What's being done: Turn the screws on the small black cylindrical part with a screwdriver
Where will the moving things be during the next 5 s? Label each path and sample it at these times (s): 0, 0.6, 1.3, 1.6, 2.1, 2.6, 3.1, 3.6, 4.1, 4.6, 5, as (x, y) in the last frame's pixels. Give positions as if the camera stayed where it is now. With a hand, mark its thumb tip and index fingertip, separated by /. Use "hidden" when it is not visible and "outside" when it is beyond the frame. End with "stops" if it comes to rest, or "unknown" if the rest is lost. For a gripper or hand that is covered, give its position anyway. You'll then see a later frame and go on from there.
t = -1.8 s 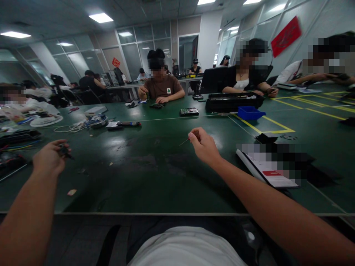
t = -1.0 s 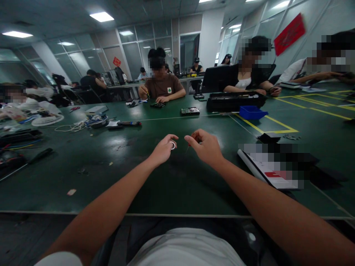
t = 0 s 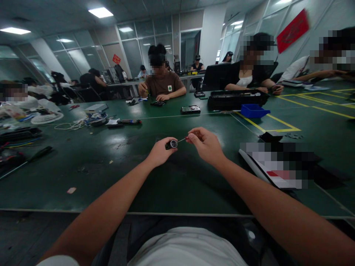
small red-handled screwdriver: (187, 137) (188, 140) (190, 136) (194, 135) (190, 136) (189, 136) (189, 139) (190, 136) (193, 135) (189, 136) (190, 136)
right hand: (189, 134)/(188, 135) (189, 134)/(188, 140) (194, 127)/(192, 132) (199, 124)/(197, 130) (193, 128)/(193, 133) (191, 131)/(193, 137) (192, 134)/(187, 133) (194, 128)/(192, 132) (198, 125)/(196, 131) (193, 131)/(191, 133) (194, 129)/(192, 132)

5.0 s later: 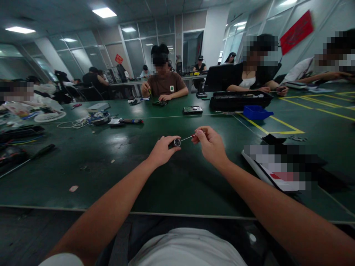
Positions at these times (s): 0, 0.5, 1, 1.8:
small red-handled screwdriver: (192, 137) (191, 139) (191, 136) (204, 129)
left hand: (180, 148)/(181, 139) (179, 149)/(180, 139) (179, 149)/(181, 139) (188, 152)/(183, 146)
right hand: (197, 130)/(195, 132) (193, 135)/(191, 137) (197, 129)/(195, 132) (212, 122)/(208, 126)

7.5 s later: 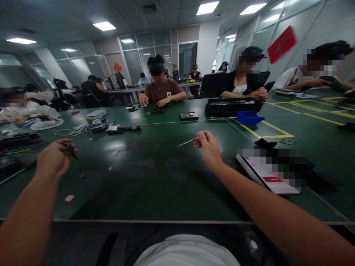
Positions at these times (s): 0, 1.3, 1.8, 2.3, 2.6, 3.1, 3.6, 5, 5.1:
small black cylindrical part: (69, 150) (172, 149) stops
small red-handled screwdriver: (194, 140) (189, 141) (189, 142) (187, 146) (187, 143) stops
left hand: (70, 149)/(68, 142) (176, 154)/(177, 146) (175, 153)/(176, 143) (174, 154)/(177, 145) stops
right hand: (199, 131)/(196, 135) (193, 135)/(191, 137) (192, 136)/(191, 139) (190, 138)/(188, 145) (190, 138)/(190, 139) (195, 133)/(194, 138) (193, 134)/(192, 138) stops

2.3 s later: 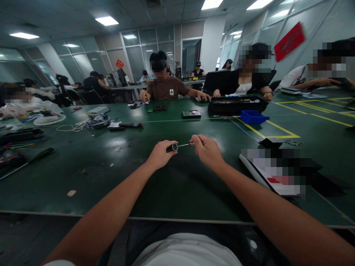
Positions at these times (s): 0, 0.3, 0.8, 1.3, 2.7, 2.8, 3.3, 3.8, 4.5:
small black cylindrical part: (172, 148) (173, 147) (174, 147) (174, 147) (175, 148) (175, 148) (174, 147) (175, 149) (166, 139)
small red-handled screwdriver: (190, 144) (190, 141) (194, 140) (192, 140) (193, 141) (192, 141) (192, 141) (193, 140) (196, 140)
left hand: (176, 153)/(179, 143) (177, 152)/(179, 143) (177, 152)/(179, 142) (178, 152)/(180, 142) (178, 152)/(181, 143) (177, 152)/(181, 143) (178, 152)/(180, 143) (179, 154)/(180, 145) (170, 141)/(170, 134)
right hand: (193, 137)/(190, 143) (193, 137)/(193, 138) (199, 132)/(197, 136) (196, 133)/(195, 137) (196, 134)/(195, 137) (196, 134)/(194, 138) (195, 135)/(193, 138) (197, 134)/(195, 137) (201, 132)/(198, 136)

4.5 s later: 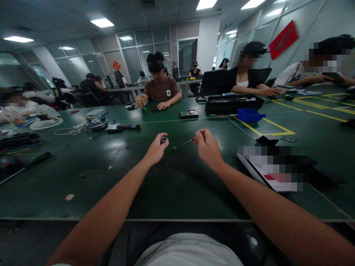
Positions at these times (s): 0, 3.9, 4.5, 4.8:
small black cylindrical part: (164, 140) (51, 151) (167, 142) (177, 150)
small red-handled screwdriver: (193, 140) (188, 145) (193, 147) (194, 139)
left hand: (168, 142)/(167, 135) (74, 150)/(69, 147) (175, 147)/(174, 142) (182, 156)/(184, 150)
right hand: (197, 132)/(195, 136) (188, 137)/(189, 142) (192, 134)/(194, 142) (199, 129)/(196, 135)

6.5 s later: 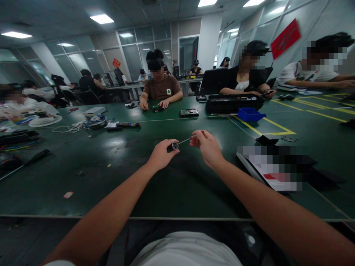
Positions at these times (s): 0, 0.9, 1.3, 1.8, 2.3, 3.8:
right hand: (196, 131)/(193, 134) (192, 136)/(190, 139) (193, 134)/(190, 131) (196, 130)/(194, 137) (193, 133)/(191, 138) (193, 133)/(192, 137)

